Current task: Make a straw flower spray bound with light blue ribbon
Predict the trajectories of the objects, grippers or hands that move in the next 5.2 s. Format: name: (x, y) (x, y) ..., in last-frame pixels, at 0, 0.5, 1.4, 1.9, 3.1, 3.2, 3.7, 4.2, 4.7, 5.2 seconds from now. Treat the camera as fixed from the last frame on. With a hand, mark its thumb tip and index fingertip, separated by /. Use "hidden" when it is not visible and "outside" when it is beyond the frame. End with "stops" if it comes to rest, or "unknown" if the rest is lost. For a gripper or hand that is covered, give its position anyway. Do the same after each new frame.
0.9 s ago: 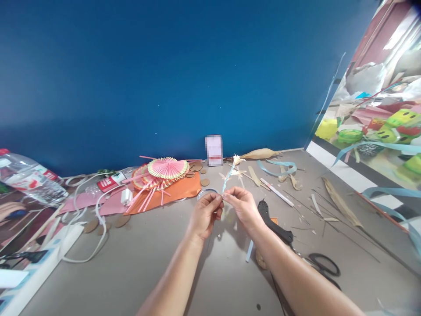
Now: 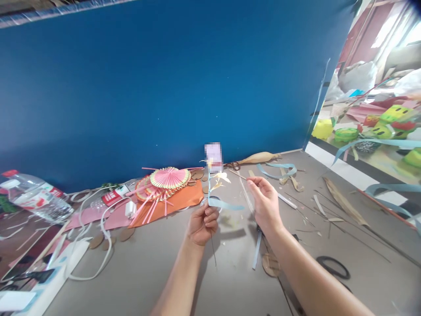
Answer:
straw flower spray with light blue ribbon: (210, 190) (218, 191) (231, 196) (222, 194) (233, 188) (234, 189) (227, 189) (226, 189) (228, 192) (233, 191)
left hand: (209, 203)/(205, 211) (216, 209)/(214, 211) (226, 214)/(222, 217) (220, 211)/(218, 212) (226, 207)/(225, 204) (227, 209)/(228, 206) (226, 205)/(224, 208) (223, 206)/(220, 208) (223, 210)/(223, 209) (228, 210)/(228, 209)
right hand: (250, 182)/(247, 181) (227, 194)/(225, 183) (231, 192)/(235, 196) (232, 194)/(233, 183) (230, 198)/(232, 201) (231, 200)/(233, 202) (226, 200)/(228, 201) (225, 200)/(229, 203) (224, 203)/(226, 208) (229, 199)/(231, 202)

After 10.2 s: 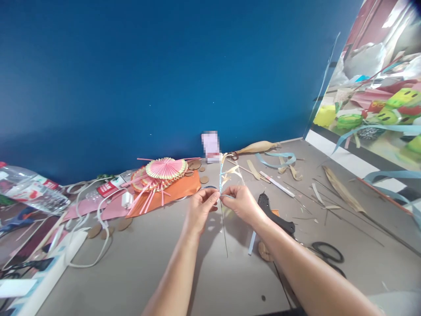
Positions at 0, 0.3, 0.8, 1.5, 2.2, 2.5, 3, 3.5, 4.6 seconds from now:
straw flower spray with light blue ribbon: (221, 183) (219, 187) (214, 190) (210, 189) (209, 187) (205, 187) stops
left hand: (220, 192)/(218, 193) (221, 196)/(220, 199) (218, 195)/(217, 201) (212, 192)/(212, 194) (210, 192)/(209, 191) stops
right hand: (223, 198)/(224, 202) (223, 204)/(224, 207) (219, 201)/(224, 205) (217, 199)/(218, 198) (219, 200)/(213, 198) (220, 197)/(214, 197) (212, 200)/(211, 204) (217, 198)/(216, 201) (217, 199)/(224, 206)

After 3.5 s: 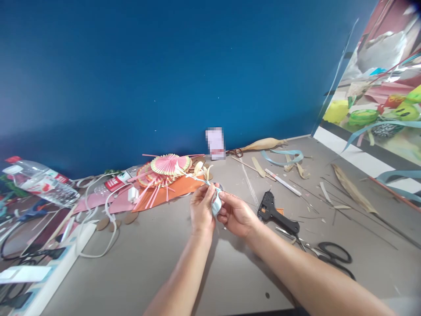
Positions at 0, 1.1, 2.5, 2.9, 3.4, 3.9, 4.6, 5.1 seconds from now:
right hand: (221, 195)/(220, 198) (221, 196)/(229, 203) (227, 196)/(219, 195) (230, 196)/(224, 195) (230, 192)/(226, 195) (229, 194)/(224, 195) (229, 192)/(226, 198) (227, 195)/(226, 196)

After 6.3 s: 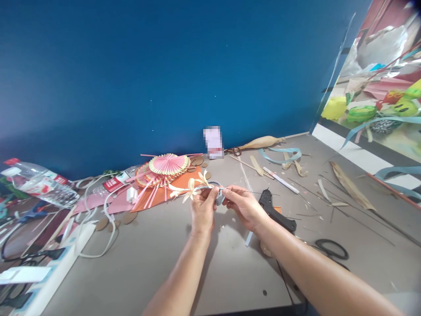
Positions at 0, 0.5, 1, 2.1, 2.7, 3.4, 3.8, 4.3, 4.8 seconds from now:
right hand: (224, 191)/(225, 198) (226, 191)/(225, 195) (225, 190)/(224, 195) (221, 200)/(223, 204) (230, 186)/(221, 184) (233, 192)/(226, 173) (232, 192)/(224, 191) (220, 196)/(223, 203) (223, 197)/(232, 203)

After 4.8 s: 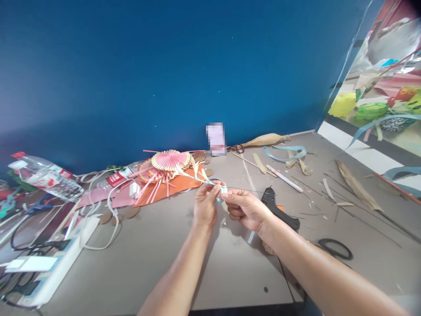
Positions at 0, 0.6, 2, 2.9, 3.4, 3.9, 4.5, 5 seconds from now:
straw flower spray with light blue ribbon: (207, 182) (208, 182) (216, 179) (212, 183) (214, 178) (228, 167) (225, 164) (218, 171)
left hand: (220, 186)/(218, 185) (219, 186)/(220, 184) (224, 192)/(226, 192) (218, 194)/(221, 195) (217, 193)/(222, 188) (226, 191)/(227, 188) (222, 184)/(227, 189) (218, 189)/(219, 192)
right hand: (225, 194)/(235, 201) (241, 179)/(239, 184) (225, 196)/(228, 195) (225, 199)/(221, 198) (220, 196)/(224, 198) unknown

